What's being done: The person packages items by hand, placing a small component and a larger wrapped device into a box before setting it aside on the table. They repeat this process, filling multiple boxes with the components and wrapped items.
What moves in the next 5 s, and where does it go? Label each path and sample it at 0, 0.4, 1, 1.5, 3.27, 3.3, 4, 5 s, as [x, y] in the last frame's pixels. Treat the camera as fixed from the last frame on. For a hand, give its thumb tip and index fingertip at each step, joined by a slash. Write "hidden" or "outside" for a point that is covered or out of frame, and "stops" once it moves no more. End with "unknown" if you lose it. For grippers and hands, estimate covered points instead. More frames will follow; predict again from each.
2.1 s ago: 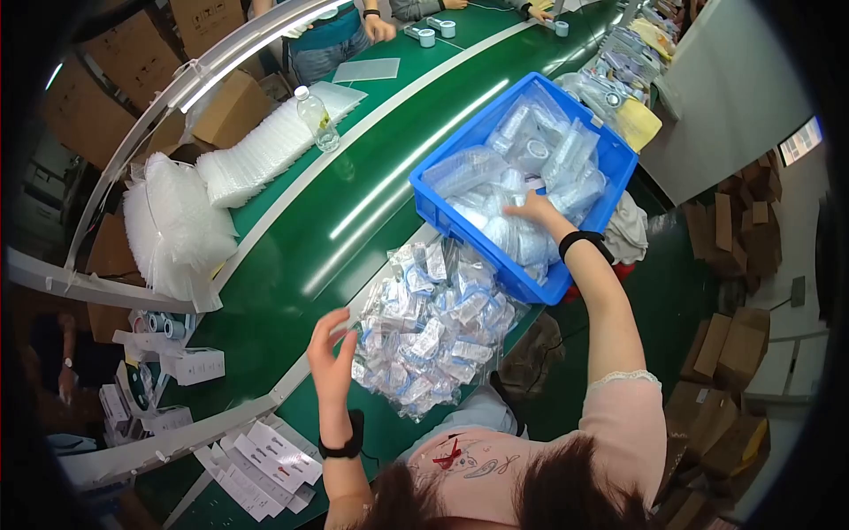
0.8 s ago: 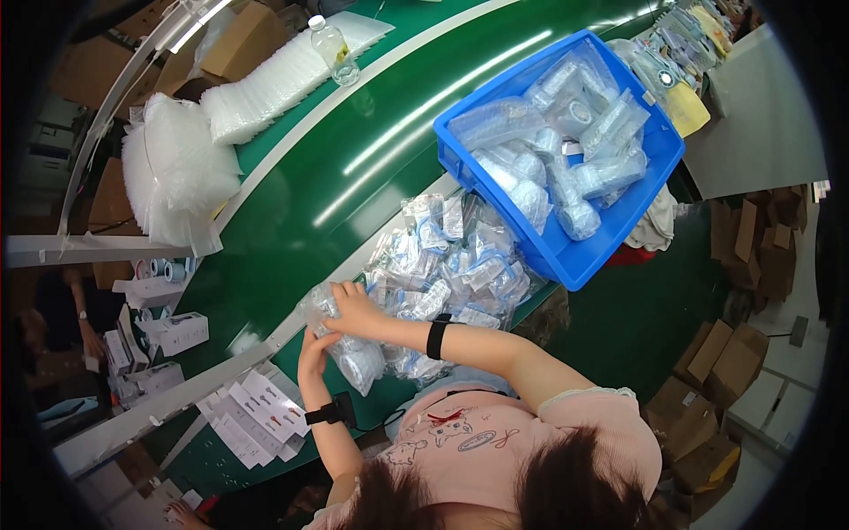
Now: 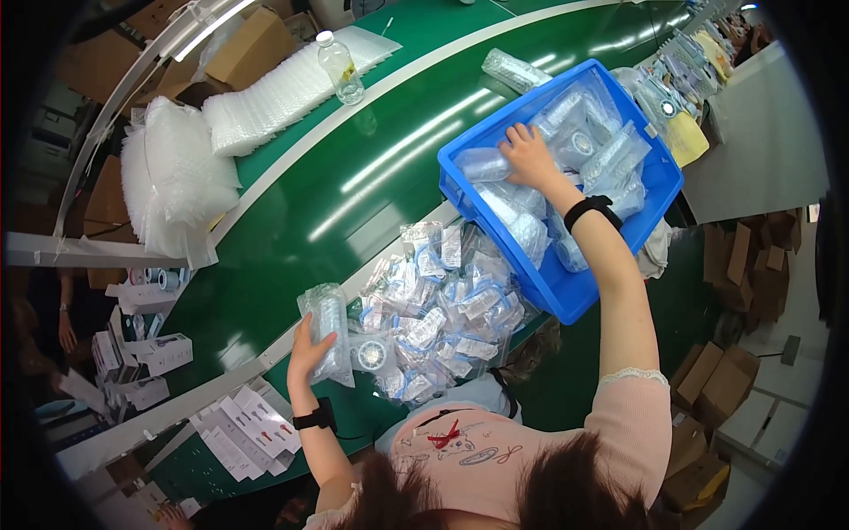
bubble-wrapped handheld fan: [328, 333] [315, 348] [325, 363] stops
bubble-wrapped handheld fan: [487, 163] [468, 218] [347, 317] [363, 309] stops
bubble-wrapped handheld fan: hidden hidden hidden hidden [526, 222] [544, 227] [258, 482] [249, 511]
bubble-wrapped handheld fan: hidden hidden hidden hidden [577, 214] [600, 222] [320, 400] [332, 410]
left hand: [331, 337]/[308, 311] [316, 358]/[298, 343] [336, 374]/[320, 361] [316, 359]/[291, 348] [567, 291]/[580, 250] [578, 292]/[593, 253] [328, 430]/[304, 408] [302, 404]/[267, 400]
right hand: [519, 168]/[508, 142] [487, 269]/[484, 223] [364, 344]/[375, 315] [500, 211]/[522, 182] [586, 229]/[561, 208] [601, 230]/[569, 199] [320, 393]/[319, 375] [317, 416]/[305, 403]

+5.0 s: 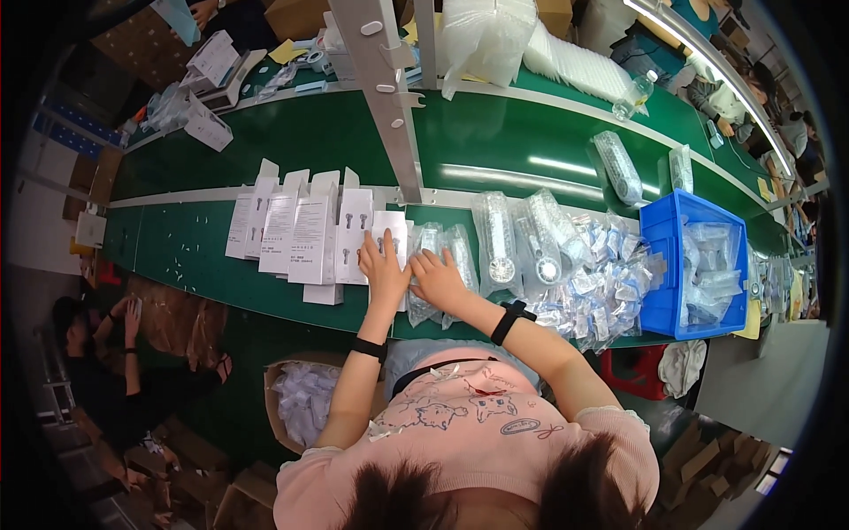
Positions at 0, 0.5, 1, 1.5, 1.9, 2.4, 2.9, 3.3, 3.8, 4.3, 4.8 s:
bubble-wrapped handheld fan: [424, 274] [424, 274] [446, 279] [485, 226] [460, 175] [451, 221] [444, 235] [470, 218] [464, 214] hidden hidden
bubble-wrapped handheld fan: [617, 167] [617, 167] [617, 167] [617, 167] [617, 167] [547, 155] [567, 195] stops
white product box: [389, 241] [406, 252] [368, 231] [392, 237] [433, 200] [429, 231] [425, 242] [445, 224] [449, 219] [439, 227] [443, 226]
small bagged accessory: hidden hidden hidden hidden hidden hidden hidden [621, 249] [565, 224] [439, 243] [441, 248]
left hand: [407, 263]/[386, 230] [407, 294]/[372, 247] [388, 266]/[346, 226] [402, 278]/[367, 236] [449, 263]/[407, 228] [431, 269]/[397, 240] [420, 274]/[384, 247] [433, 259]/[409, 222] [435, 234]/[425, 232] stops
right hand: [412, 285]/[415, 264] [434, 276]/[427, 254] [425, 265]/[446, 237] [503, 209]/[519, 187] [443, 232]/[449, 200] [550, 173]/[563, 149] [619, 237]/[625, 227] [619, 257]/[628, 244] [578, 233]/[593, 225] [471, 252]/[463, 242] [464, 259]/[454, 247]

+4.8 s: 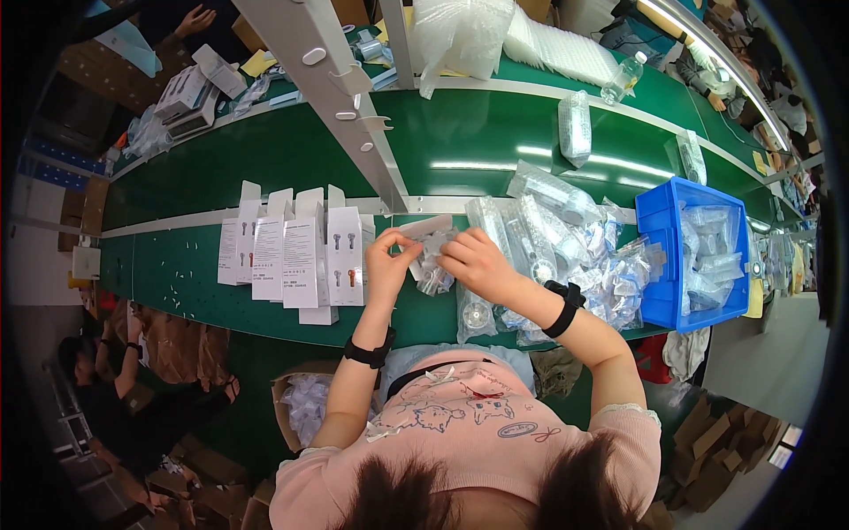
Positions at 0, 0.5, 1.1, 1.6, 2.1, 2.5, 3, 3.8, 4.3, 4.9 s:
bubble-wrapped handheld fan: [574, 129] [574, 129] [574, 129] [574, 129] [574, 129] [507, 115] [505, 200] [487, 220] [417, 273] [387, 306]
white product box: [428, 248] [430, 244] [428, 228] [493, 142] [418, 81] stops
white product box: [345, 254] [345, 254] [345, 254] [385, 277] [375, 289] [413, 251] [426, 234] [422, 254] [404, 260] [415, 252]
small bagged accessory: [431, 264] [435, 259] [433, 236] hidden hidden hidden hidden hidden hidden hidden
left hand: [419, 248]/[411, 250] [419, 244]/[413, 244] [406, 240]/[398, 225] [395, 312]/[377, 266] [394, 300]/[370, 260] [420, 282]/[401, 239] [453, 262]/[424, 236] [449, 274]/[416, 259] [425, 287]/[382, 273] [420, 272]/[411, 267]
right hand: [455, 274]/[444, 263] [457, 271]/[447, 260] [439, 286]/[433, 248] [487, 183]/[505, 143] [449, 131]/[464, 87] [502, 127]/[531, 99] [504, 212]/[543, 177] [439, 251]/[437, 201] [536, 228]/[543, 202] [610, 225]/[619, 215]

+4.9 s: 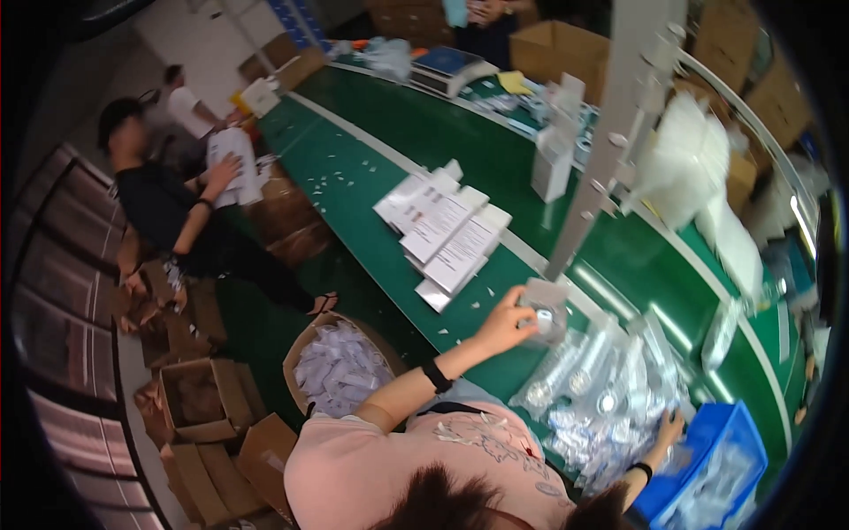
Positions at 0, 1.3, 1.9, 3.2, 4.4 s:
bubble-wrapped handheld fan: [544, 318] hidden hidden [674, 187] hidden
bubble-wrapped handheld fan: [720, 333] [720, 333] [720, 333] [720, 333] [647, 316]
white product box: [544, 311] [546, 308] [545, 303] [643, 205] [670, 236]
white product box: [466, 248] [466, 248] [466, 248] [489, 310] [567, 304]
small bagged accessory: [681, 413] [540, 305] [528, 305] hidden hidden
left hand: [534, 328]/[531, 320] [528, 304]/[528, 296] [514, 303]/[514, 299] [478, 349]/[499, 308] [557, 342]/[552, 302]
right hand: [669, 410]/[682, 407] [528, 332]/[536, 305] [501, 344]/[520, 329] [613, 223]/[651, 210] [608, 309]/[653, 329]

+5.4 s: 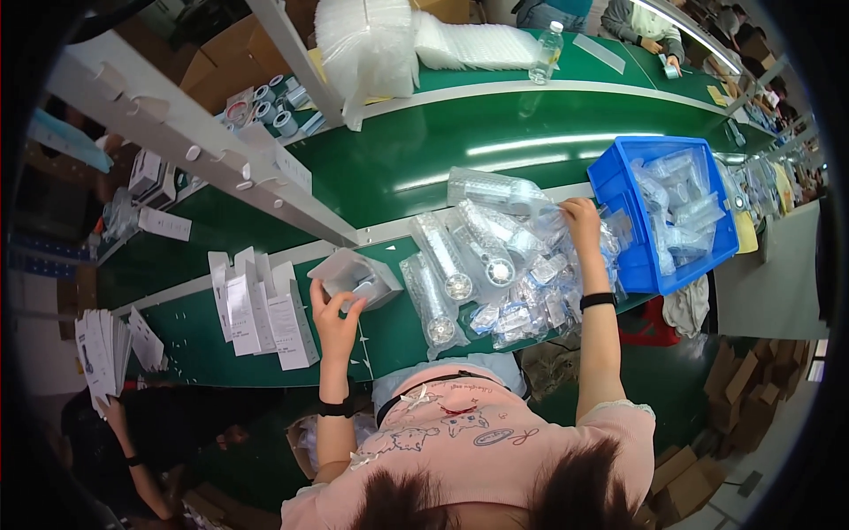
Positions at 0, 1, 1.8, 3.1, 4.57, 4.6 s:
bubble-wrapped handheld fan: [432, 303] [432, 303] [432, 303] [426, 294] [362, 286] [362, 285]
white product box: [356, 281] [344, 280] [346, 271] [193, 205] stops
white product box: [291, 325] [291, 325] [291, 325] [357, 324] [357, 286] [359, 285]
small bagged accessory: [550, 216] [360, 289] hidden hidden hidden hidden
left hand: [364, 303]/[354, 298] [352, 280]/[345, 278] outside [365, 313]/[337, 285] [359, 298]/[352, 297] [357, 296]/[351, 296]
right hand: [563, 213]/[564, 205] [370, 316]/[358, 300] [400, 245]/[406, 205] [424, 301]/[416, 258] [560, 220]/[569, 211] [555, 220]/[565, 212]

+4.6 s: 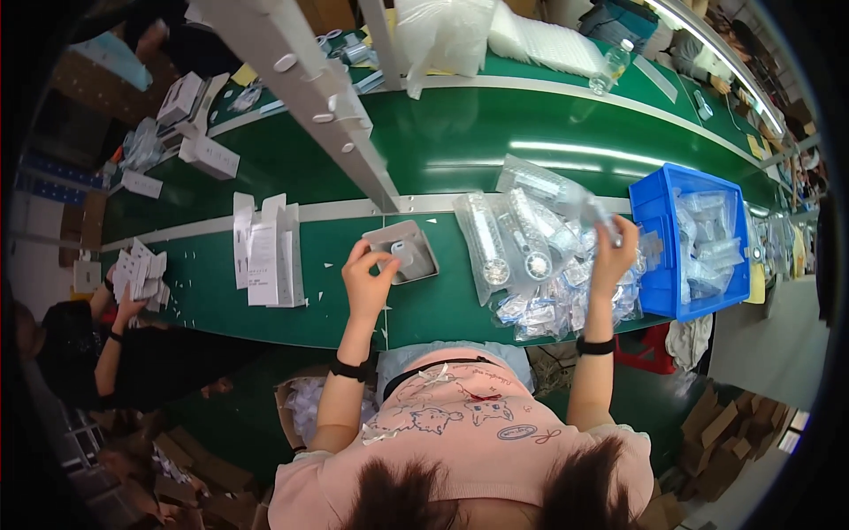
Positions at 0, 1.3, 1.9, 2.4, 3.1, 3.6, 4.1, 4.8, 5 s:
bubble-wrapped handheld fan: [403, 253] [449, 82] [396, 100] [396, 100] hidden hidden hidden hidden hidden
bubble-wrapped handheld fan: [544, 184] [544, 184] [538, 178] [527, 171] [422, 268] [411, 284] [412, 279] hidden hidden
white product box: [401, 252] [445, 78] [397, 102] stops
white product box: [264, 258] [389, 309] [402, 271] [424, 229] [401, 255] [399, 265] [406, 261] stops
small bagged accessory: hidden hidden hidden hidden [580, 207] [565, 219] [580, 213] [404, 277] [409, 273]
left hand: [393, 263]/[387, 262] [396, 331]/[362, 283] [408, 292]/[389, 242] [442, 257]/[401, 234] [416, 287]/[378, 262] [404, 281]/[392, 272] [401, 268]/[389, 264] [393, 258]/[385, 258] [395, 258]/[386, 258]
right hand: [600, 226]/[611, 220] [444, 105]/[492, 64] [531, 205]/[517, 166] [532, 168]/[579, 143] [575, 205]/[586, 189] [567, 223]/[568, 212] [586, 222]/[592, 209] [424, 297]/[409, 296] [430, 279]/[417, 277]

